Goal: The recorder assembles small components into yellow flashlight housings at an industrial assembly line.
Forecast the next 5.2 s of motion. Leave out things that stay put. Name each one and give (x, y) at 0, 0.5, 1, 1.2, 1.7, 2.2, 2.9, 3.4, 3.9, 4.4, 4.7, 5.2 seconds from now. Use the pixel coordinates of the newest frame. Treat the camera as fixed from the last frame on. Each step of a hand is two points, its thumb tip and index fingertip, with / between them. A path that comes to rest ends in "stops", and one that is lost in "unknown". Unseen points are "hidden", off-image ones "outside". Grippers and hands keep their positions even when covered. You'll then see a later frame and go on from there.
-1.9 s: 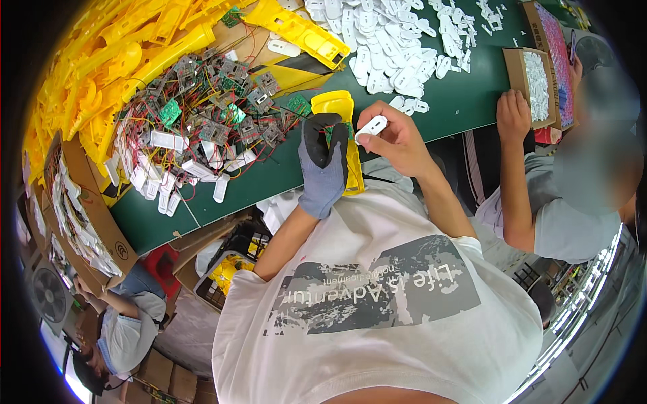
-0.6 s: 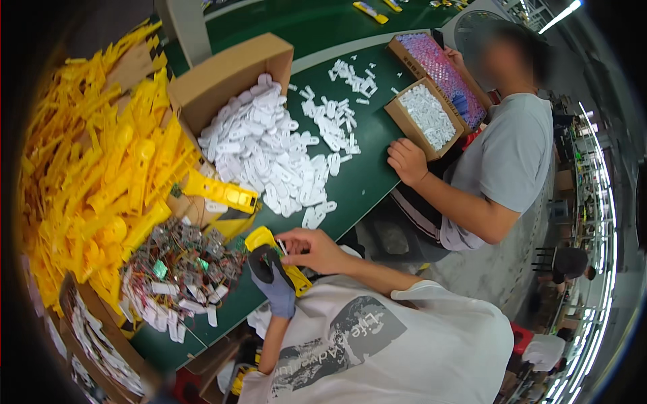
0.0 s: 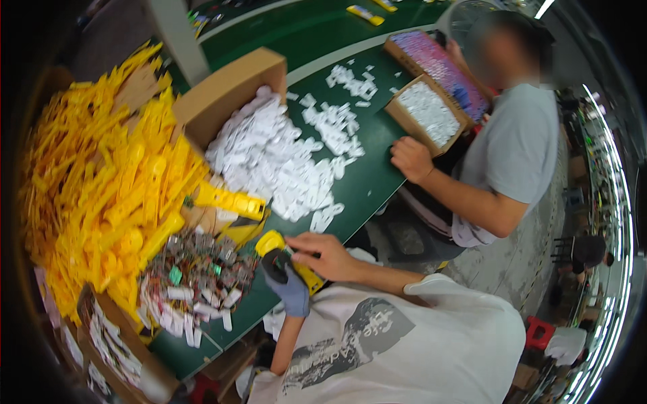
yellow flashlight housing: (292, 263) (293, 258) (298, 252) (326, 222) (380, 147) (378, 158) stops
green circuit board with wires: hidden (288, 250) (292, 250) (323, 218) (378, 144) (371, 147) stops
yellow flashlight housing: hidden hidden hidden hidden hidden hidden (164, 324) (236, 314) (256, 328) (268, 316) (242, 327) (224, 336)
green circuit board with wires: (250, 251) (250, 251) (250, 251) (250, 251) (250, 251) (250, 251) (250, 251) (250, 251) (250, 251) (242, 252) (237, 252) (272, 226)
left hand: (285, 262)/(272, 252) (290, 258)/(283, 251) (304, 259)/(278, 240) (326, 276)/(293, 245) (304, 297)/(283, 270) (177, 220)/(161, 196) (136, 348)/(125, 304) (234, 302)/(213, 292) (238, 325)/(241, 309) (282, 320)/(264, 301) (261, 328)/(243, 313) (235, 337)/(221, 328)
right hand: (298, 257)/(288, 243) (299, 251)/(291, 242) (313, 273)/(302, 235) (335, 242)/(334, 203) (383, 160)/(392, 140) (323, 205)/(320, 190) (260, 254)/(249, 243) (243, 248)/(229, 243) (253, 227)/(249, 216) (226, 235)/(227, 228) (236, 263)/(230, 253) (275, 245)/(275, 236)

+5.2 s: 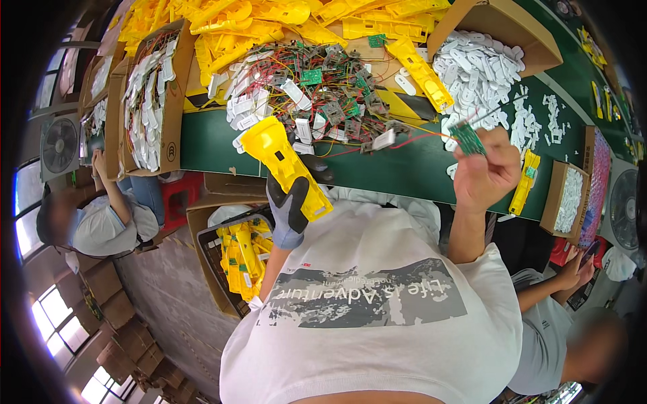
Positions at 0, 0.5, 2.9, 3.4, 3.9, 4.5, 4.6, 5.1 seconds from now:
yellow flashlight housing: (286, 168) (334, 148) (274, 100) (401, 172) (403, 193) (399, 179) stops
green circuit board with wires: (467, 139) (478, 110) (397, 67) (420, 158) (416, 165) (405, 158) (406, 157) (401, 166)
left hand: (298, 178)/(289, 158) (337, 155)/(325, 124) (284, 95)/(282, 63) (380, 156)/(402, 143) (392, 179)/(409, 168) (394, 169)/(397, 162) (394, 166)/(399, 160) (389, 170)/(392, 155)
right hand: (475, 158)/(481, 152) (480, 115)/(484, 110) (412, 110)/(415, 103) (438, 181)/(440, 169) (429, 185)/(431, 175) (419, 174)/(419, 172) (418, 171)/(417, 171) (413, 170)/(411, 177)

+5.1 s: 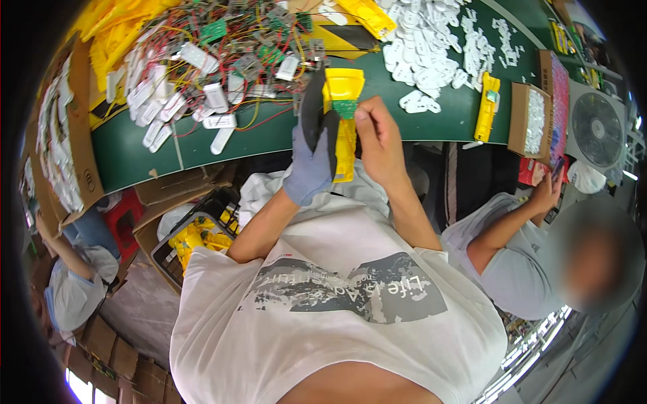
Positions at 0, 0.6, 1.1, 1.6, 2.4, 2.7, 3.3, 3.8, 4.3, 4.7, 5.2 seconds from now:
yellow flashlight housing: (344, 125) (342, 116) (343, 118) (348, 120) (346, 119) (349, 118) (428, 122) (512, 117) (569, 241) stops
green circuit board with wires: (344, 109) (346, 106) (352, 107) (358, 109) (357, 110) (362, 113) (422, 130) (502, 109) (517, 111) (517, 111) hidden
white oval plastic piece: hidden (416, 102) (379, 131) (376, 111) (368, 111) (370, 113) hidden hidden hidden hidden hidden
yellow flashlight housing: (366, 13) (366, 13) (366, 13) (366, 13) (366, 13) (366, 13) (366, 13) (366, 13) outside (361, 21) (225, 85)
left hand: (330, 117)/(330, 99) (348, 108)/(347, 97) (353, 112)/(350, 95) (357, 115)/(354, 100) (357, 119)/(352, 101) (359, 126)/(357, 106) (363, 176)/(375, 146) (326, 55)/(346, 25) (336, 9)/outside (326, 24)/(354, 13) (214, 87)/(227, 70)
right hand: (360, 111)/(358, 119) (421, 115)/(429, 109) (378, 126)/(375, 125) (366, 122)/(372, 111) (364, 126)/(369, 102) (367, 126)/(371, 104) (410, 145)/(436, 113) (497, 111)/(508, 111) (465, 82)/(469, 72) (370, 32)/(355, 16) (289, 102)/(284, 71)

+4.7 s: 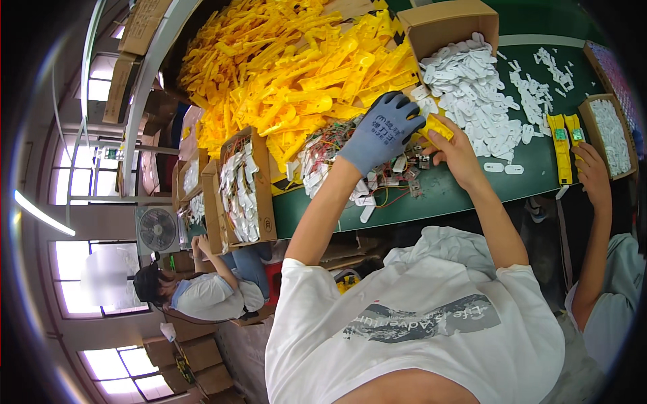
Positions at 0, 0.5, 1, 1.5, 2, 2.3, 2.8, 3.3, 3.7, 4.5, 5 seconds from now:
yellow flashlight housing: (425, 123) (359, 175) (380, 212) (356, 212) (336, 155) (358, 162) (378, 202) (407, 244) (362, 213) (391, 203) (401, 209)
green circuit board with wires: (382, 97) (382, 97) (383, 79) (383, 58) (357, 115) (383, 130) (406, 127) (410, 162) (400, 195) (422, 197) (433, 206)
left hand: (410, 131)/(421, 119) (356, 177)/(363, 168) (391, 218)/(386, 208) (369, 216)/(356, 206) (363, 166)/(345, 150) (387, 171)/(374, 151) (374, 183)/(349, 174) (419, 238)/(406, 222) (398, 224)/(376, 208) (416, 213)/(399, 199) (418, 218)/(416, 200)
right hand: (437, 127)/(430, 117) (397, 184)/(395, 166) (387, 99)/(386, 96) (385, 60)/(391, 52) (375, 113)/(367, 91) (401, 135)/(390, 106) (412, 143)/(411, 121) (413, 173)/(423, 151) (418, 196)/(415, 189) (433, 201)/(432, 193) (442, 209)/(446, 205)

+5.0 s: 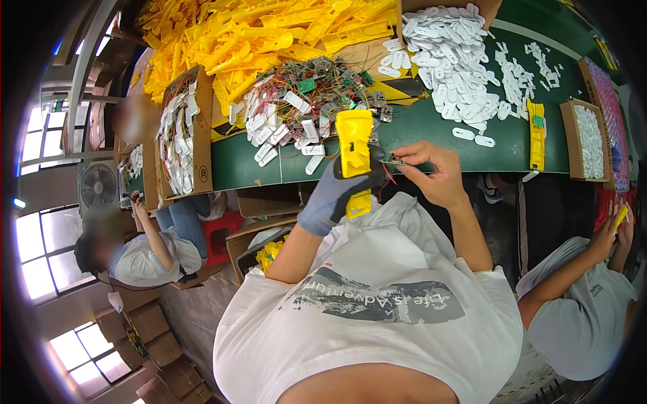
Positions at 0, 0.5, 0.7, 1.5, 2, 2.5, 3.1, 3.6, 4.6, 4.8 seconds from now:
yellow flashlight housing: (356, 162) (308, 230) (291, 140) (392, 156) (396, 157) (393, 160) (388, 161) (393, 165) (398, 164) (403, 167)
green circuit board with wires: (394, 162) (385, 166) (383, 204) (399, 145) (402, 149) (397, 149) (392, 146) (396, 152) (403, 150) (410, 155)
white oval plastic piece: (484, 141) (484, 141) (484, 141) (484, 141) (484, 141) (484, 141) (484, 141) (484, 141) (417, 160) (423, 164)
left hand: (374, 175)/(372, 155) (344, 232)/(351, 204) (314, 144)/(311, 128) (377, 140)/(396, 149) (381, 142)/(398, 151) (385, 146)/(397, 152) (381, 148)/(386, 152) (381, 158)/(382, 139) (401, 146)/(400, 140) (405, 152)/(403, 145)
right hand: (403, 168)/(408, 164) (396, 170)/(403, 166) (392, 206)/(395, 199) (409, 151)/(410, 141) (412, 154)/(411, 147) (409, 150)/(407, 146) (402, 151)/(404, 158) (407, 159)/(409, 166) (414, 160)/(417, 156) (419, 162)/(421, 159)

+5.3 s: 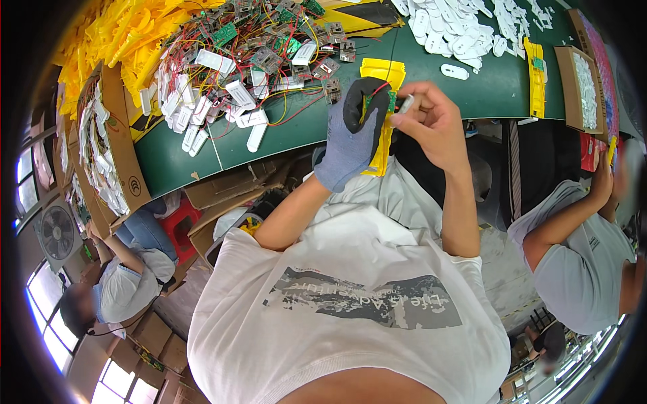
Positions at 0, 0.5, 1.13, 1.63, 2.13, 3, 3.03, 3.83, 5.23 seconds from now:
yellow flashlight housing: (382, 117) (385, 114) (381, 113) (381, 109) (382, 98) (554, 94) (552, 89) (556, 85) (556, 85)
green circuit board with wires: (390, 101) (392, 99) (393, 105) (388, 96) (382, 86) (558, 85) (556, 80) (559, 72) (559, 72)
white oval plastic piece: (405, 105) (400, 100) (400, 104) (400, 105) (406, 85) hidden hidden hidden hidden
yellow flashlight housing: hidden hidden hidden hidden hidden hidden hidden outside (344, 120)
green circuit board with wires: (314, 7) (314, 7) (314, 7) (314, 7) (314, 7) (314, 7) (314, 7) (314, 7) (345, 94)
left hand: (383, 101)/(380, 89) (383, 105)/(384, 89) (381, 110)/(382, 99) (380, 114)/(381, 98) (374, 95)/(357, 57) (373, 127)/(384, 90) (353, 109)/(362, 71) unknown
right hand: (395, 118)/(397, 107) (394, 120)/(398, 86) (397, 119)/(399, 94) (397, 125)/(397, 101) (391, 139)/(403, 102) (549, 99)/(557, 101) (548, 98)/(557, 99) (378, 76)/(378, 54) (468, 203)/(453, 199)

